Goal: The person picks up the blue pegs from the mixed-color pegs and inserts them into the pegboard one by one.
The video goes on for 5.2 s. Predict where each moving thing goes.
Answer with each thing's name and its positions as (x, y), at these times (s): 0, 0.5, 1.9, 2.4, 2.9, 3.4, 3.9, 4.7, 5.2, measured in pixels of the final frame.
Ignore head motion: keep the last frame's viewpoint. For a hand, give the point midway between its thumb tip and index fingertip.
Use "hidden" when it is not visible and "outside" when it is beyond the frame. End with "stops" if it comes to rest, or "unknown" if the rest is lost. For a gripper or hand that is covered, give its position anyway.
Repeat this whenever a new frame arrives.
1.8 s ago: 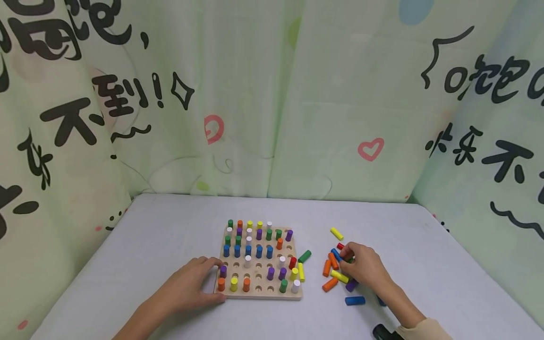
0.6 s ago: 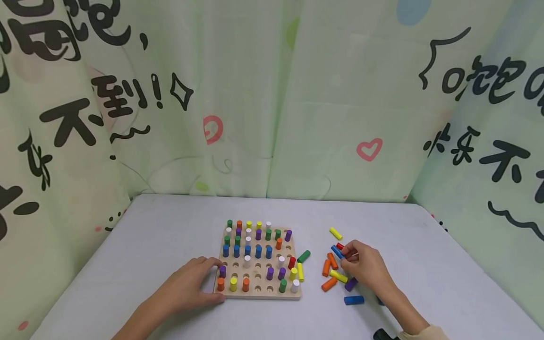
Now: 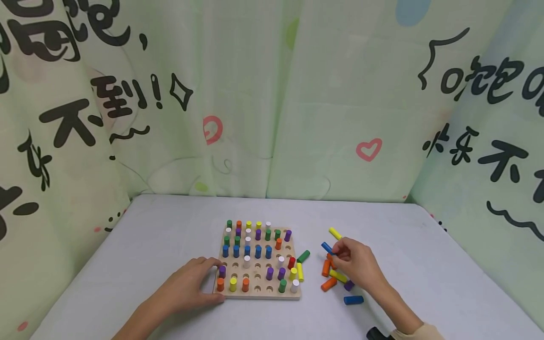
blue wooden peg: (328, 248) (318, 248) (292, 251) (284, 253) (280, 253) stops
right hand: (338, 255) (329, 254) (303, 250) (294, 248) (289, 248) (290, 248) (297, 253) (313, 263) (329, 269)

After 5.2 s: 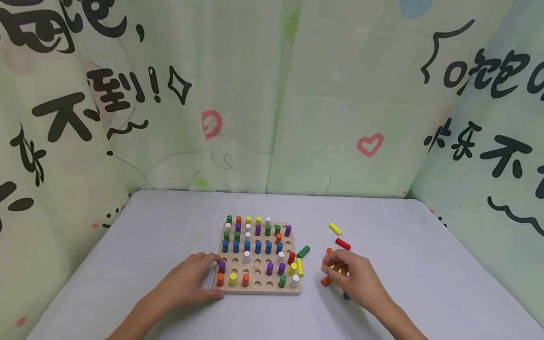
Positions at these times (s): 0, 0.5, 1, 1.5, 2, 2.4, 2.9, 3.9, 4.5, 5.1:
blue wooden peg: (347, 296) (347, 296) (347, 296) (353, 294) (350, 291) (345, 284) (327, 271) (310, 258) (301, 256) (299, 248)
right hand: (329, 265) (341, 273) (351, 284) (355, 290) (355, 291) (350, 285) (333, 273) (319, 260) (312, 258) (307, 245)

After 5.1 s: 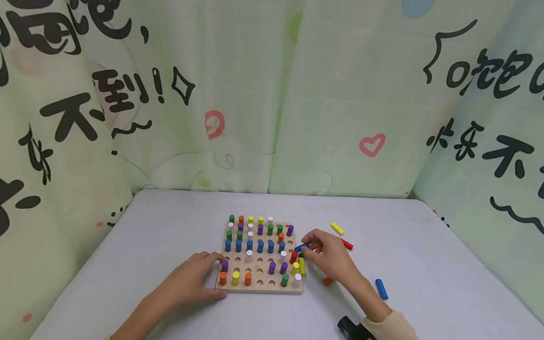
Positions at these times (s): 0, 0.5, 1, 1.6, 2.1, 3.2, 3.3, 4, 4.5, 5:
right hand: (309, 245) (303, 243) (300, 243) (302, 242) (302, 244) (333, 262) (335, 264) (349, 270) (363, 275) (377, 280)

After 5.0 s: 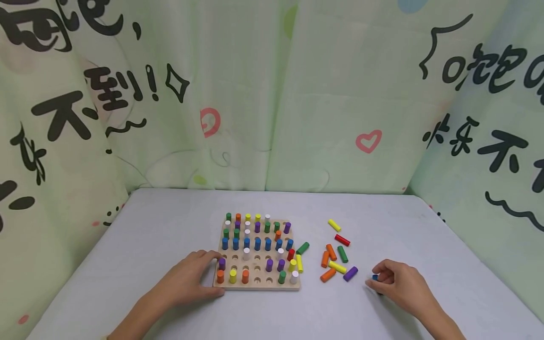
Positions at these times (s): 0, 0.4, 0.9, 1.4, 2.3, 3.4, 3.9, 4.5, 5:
blue wooden peg: (376, 280) (376, 280) (373, 279) (362, 271) (332, 258) (307, 251) (295, 251) (285, 246) (272, 244)
right hand: (374, 275) (378, 280) (377, 279) (366, 272) (338, 258) (311, 250) (301, 251) (291, 247) (278, 244)

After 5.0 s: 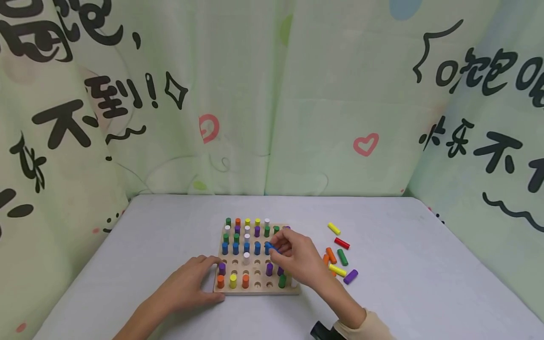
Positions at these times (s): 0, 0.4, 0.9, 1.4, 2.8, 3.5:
blue wooden peg: (272, 247) (264, 250) (254, 253) (245, 252) (226, 257) hidden
right hand: (278, 248) (270, 251) (262, 253) (253, 253) (238, 254) unknown

